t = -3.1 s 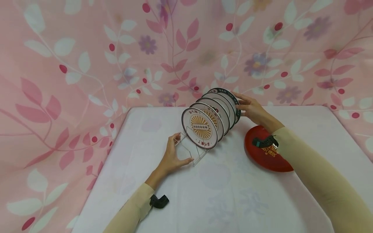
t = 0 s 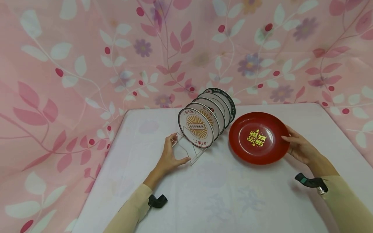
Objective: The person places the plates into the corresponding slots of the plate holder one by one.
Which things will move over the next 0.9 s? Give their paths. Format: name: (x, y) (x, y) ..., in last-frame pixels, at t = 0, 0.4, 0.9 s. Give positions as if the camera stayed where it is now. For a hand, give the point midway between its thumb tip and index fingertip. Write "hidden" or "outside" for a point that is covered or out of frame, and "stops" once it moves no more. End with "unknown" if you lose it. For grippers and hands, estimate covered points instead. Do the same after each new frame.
red plate with gold lettering: hidden (270, 111) (253, 85)

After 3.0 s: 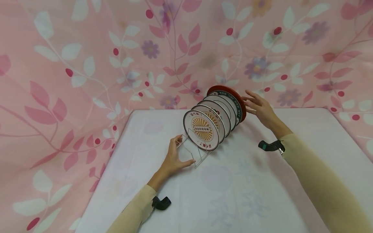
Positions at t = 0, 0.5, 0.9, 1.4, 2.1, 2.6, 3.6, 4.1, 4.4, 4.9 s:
red plate with gold lettering: (231, 93) (231, 93) (231, 93) (231, 93) (231, 93) (229, 91) (220, 92) (219, 92) stops
wire plate rack with white plates: (204, 134) (204, 134) (204, 134) (204, 134) (204, 134) (207, 135) (217, 138) stops
green-rimmed plate: (228, 100) (228, 100) (228, 100) (228, 100) (228, 100) (227, 99) (219, 98) (218, 98) stops
left hand: (187, 149) (187, 148) (184, 143) (183, 134) (184, 136) (189, 140) (209, 156) (210, 157) (211, 158) (213, 160)
right hand: (245, 96) (248, 132) (244, 137) (203, 155) (195, 147) (202, 149) (224, 157) (225, 158) (227, 157) (228, 157)

